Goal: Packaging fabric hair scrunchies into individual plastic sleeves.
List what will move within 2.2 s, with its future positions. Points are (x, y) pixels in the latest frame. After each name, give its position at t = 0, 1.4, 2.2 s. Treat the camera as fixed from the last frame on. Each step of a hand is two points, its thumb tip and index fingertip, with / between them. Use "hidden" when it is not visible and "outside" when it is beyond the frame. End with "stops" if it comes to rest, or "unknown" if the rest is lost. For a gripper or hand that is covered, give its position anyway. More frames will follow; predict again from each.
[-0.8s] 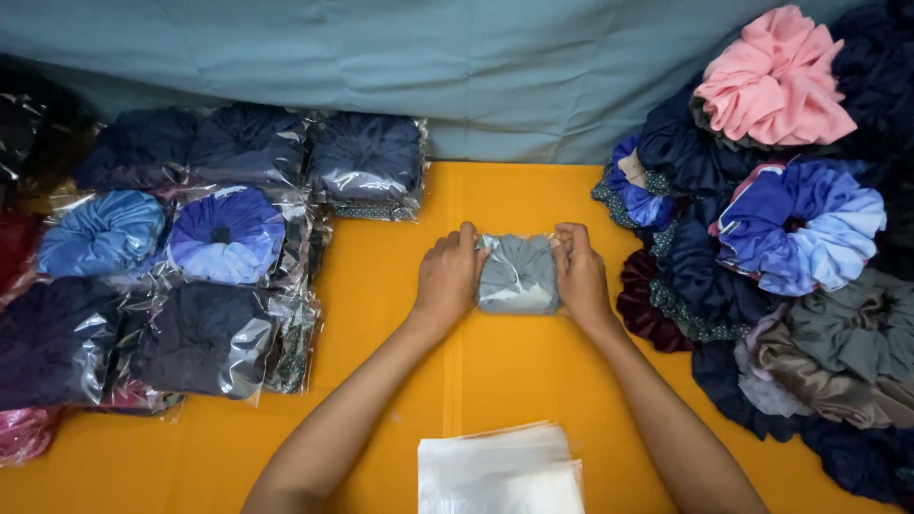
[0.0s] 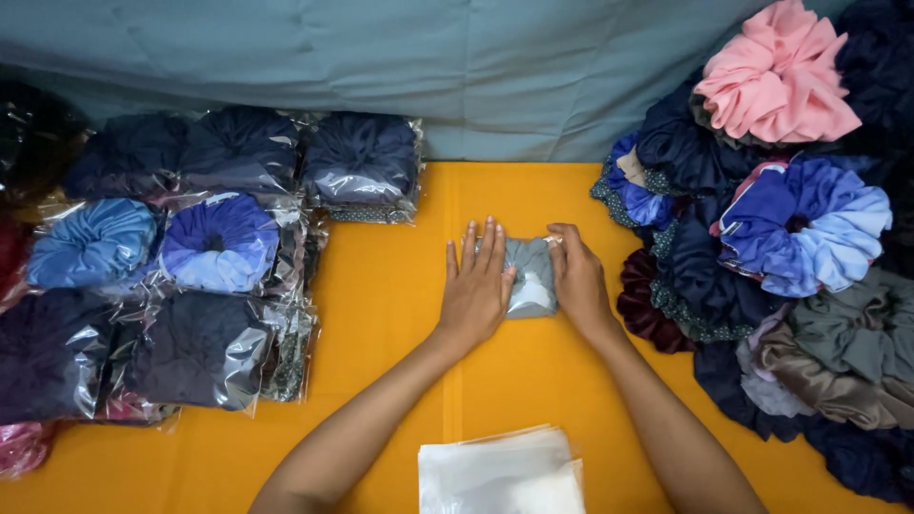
right hand: (554, 245)/(548, 228) (521, 281)/(524, 241) (521, 281)/(523, 242)

